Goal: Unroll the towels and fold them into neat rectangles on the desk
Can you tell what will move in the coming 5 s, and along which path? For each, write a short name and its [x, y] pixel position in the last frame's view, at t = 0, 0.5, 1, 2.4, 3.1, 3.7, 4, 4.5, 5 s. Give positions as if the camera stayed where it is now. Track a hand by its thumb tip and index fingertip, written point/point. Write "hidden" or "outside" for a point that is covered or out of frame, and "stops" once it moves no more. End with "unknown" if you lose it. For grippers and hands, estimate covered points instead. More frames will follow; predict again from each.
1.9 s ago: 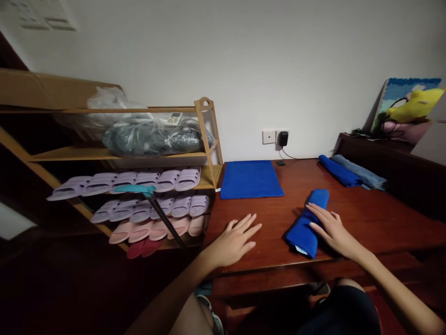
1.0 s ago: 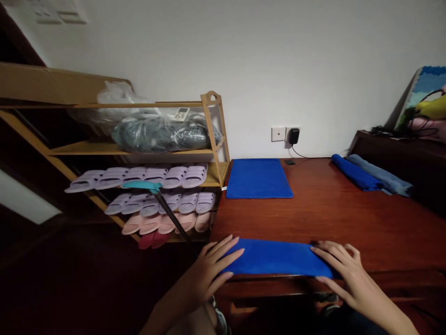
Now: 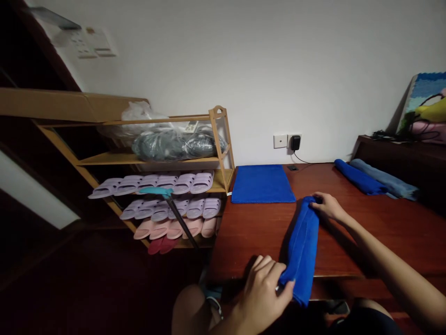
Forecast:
blue towel with white tag: [302, 246] [278, 228] [275, 231] [271, 233] [277, 232] [284, 232] [297, 231] stops
left hand: [288, 280]/[289, 278] [274, 268]/[279, 265] [264, 267]/[266, 264] [261, 243]/[260, 226] [261, 243]/[259, 225] [260, 244]/[264, 227] [260, 244]/[265, 227] [259, 244]/[266, 228] [273, 278]/[280, 248]
right hand: [312, 202]/[309, 198] [273, 188]/[270, 182] [270, 191]/[273, 189] [267, 218]/[266, 206] [297, 243]/[290, 233] [312, 246]/[302, 225] [354, 247]/[343, 225] [344, 248]/[335, 224] [340, 242]/[332, 218]

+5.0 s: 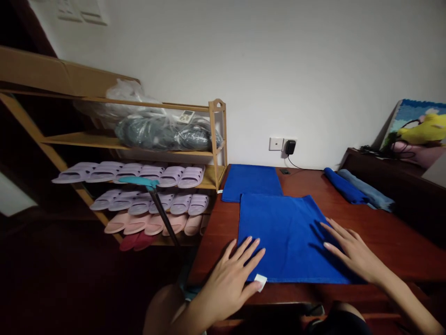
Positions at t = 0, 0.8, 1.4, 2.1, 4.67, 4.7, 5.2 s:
blue towel with white tag: [287, 236] [286, 235] [287, 238] [285, 237] [312, 242] [312, 242] [308, 244]
left hand: [260, 283]/[270, 251] [248, 282]/[264, 257] [248, 282]/[262, 260] [240, 283]/[252, 264] [255, 248]/[260, 231] [257, 241]/[261, 226] [266, 239]/[266, 220]
right hand: [326, 248]/[320, 224] [306, 247]/[303, 222] [315, 230]/[309, 217] [303, 206]/[308, 195] [382, 239]/[379, 233] [382, 239]/[379, 233] [338, 224]/[334, 213]

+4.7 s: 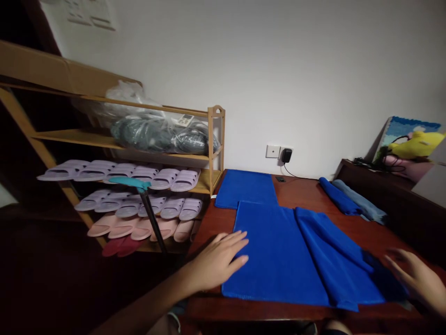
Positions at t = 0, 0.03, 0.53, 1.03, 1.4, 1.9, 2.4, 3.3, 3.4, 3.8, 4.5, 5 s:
blue towel with white tag: [303, 253] [303, 253] [300, 255] [292, 260] [296, 262] [288, 261] [287, 256] [282, 242] [282, 243] [286, 242] [292, 244] [292, 244]
left hand: [246, 257]/[252, 239] [248, 249]/[253, 234] [258, 248]/[259, 228] [225, 263]/[232, 238] [208, 249]/[214, 233] [206, 213]/[198, 221] [207, 204]/[201, 209] [209, 191]/[205, 197] [209, 191]/[205, 197] [225, 230]/[227, 211] [218, 261]/[225, 235] [210, 265]/[219, 238]
right hand: [375, 253]/[372, 247] [375, 253]/[372, 247] [332, 235]/[329, 224] [344, 242]/[343, 229] [357, 242]/[357, 236] [361, 226]/[363, 230] [365, 220]/[367, 225] [352, 207]/[352, 213] [350, 207]/[351, 211] [312, 214]/[312, 206] [302, 274]/[296, 244] [359, 269]/[349, 255]

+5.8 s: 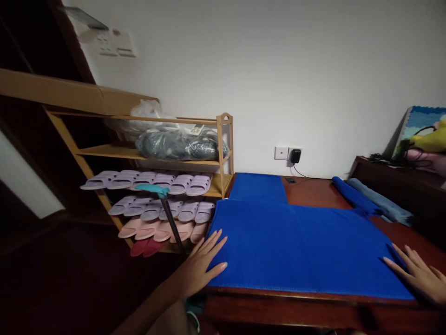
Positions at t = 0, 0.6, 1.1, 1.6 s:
left hand: [224, 261]/[228, 236] [236, 260]/[239, 236] [236, 259]/[241, 235] [239, 263]/[241, 239]
right hand: [390, 272]/[382, 259] [332, 265]/[328, 239] [320, 276]/[316, 246] [316, 314]/[308, 288]

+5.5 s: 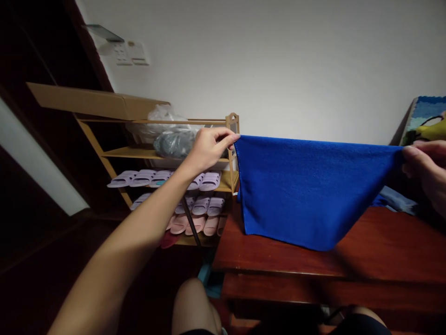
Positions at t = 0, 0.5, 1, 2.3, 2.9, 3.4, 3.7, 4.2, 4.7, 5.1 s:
blue towel with white tag: [307, 191] [304, 196] [290, 241] [279, 231] [277, 232] [279, 236] [282, 245] [281, 258] [284, 259] [285, 266]
folded blue towel: [266, 181] [266, 181] [266, 181] [266, 181] [266, 181] [266, 181] [268, 189] [270, 200] [273, 206] [273, 206]
left hand: [239, 136]/[236, 146] [217, 128]/[215, 148] [231, 168]/[226, 182] [249, 182]/[247, 182] [264, 198]/[261, 191] [263, 202]/[256, 194] [264, 216]/[258, 203] [266, 249]/[261, 225] [247, 224]/[248, 222] [243, 233]/[243, 232]

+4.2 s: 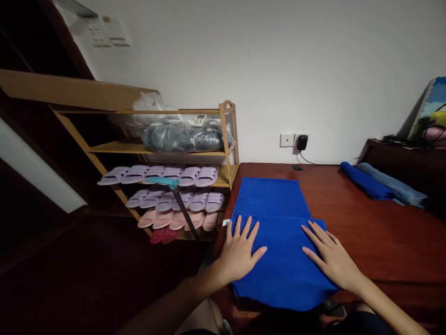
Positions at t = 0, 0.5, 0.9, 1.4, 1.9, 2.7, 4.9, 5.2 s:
blue towel with white tag: [282, 261] [285, 261] [286, 269] [289, 271] [293, 282] [284, 268] [279, 214] [277, 220]
folded blue towel: [270, 199] [273, 208] [273, 208] [273, 208] [273, 208] [273, 208] hidden hidden
left hand: [266, 250]/[260, 224] [245, 223]/[247, 221] [242, 233]/[241, 232] [236, 235]/[233, 234] [226, 239]/[226, 235] [221, 226]/[225, 227] [237, 152]/[238, 152] [239, 163]/[241, 163]
right hand: [306, 252]/[303, 227] [321, 231]/[314, 219] [325, 239]/[322, 232] [352, 254]/[346, 245] [371, 270]/[363, 255] [369, 257]/[361, 264] unknown

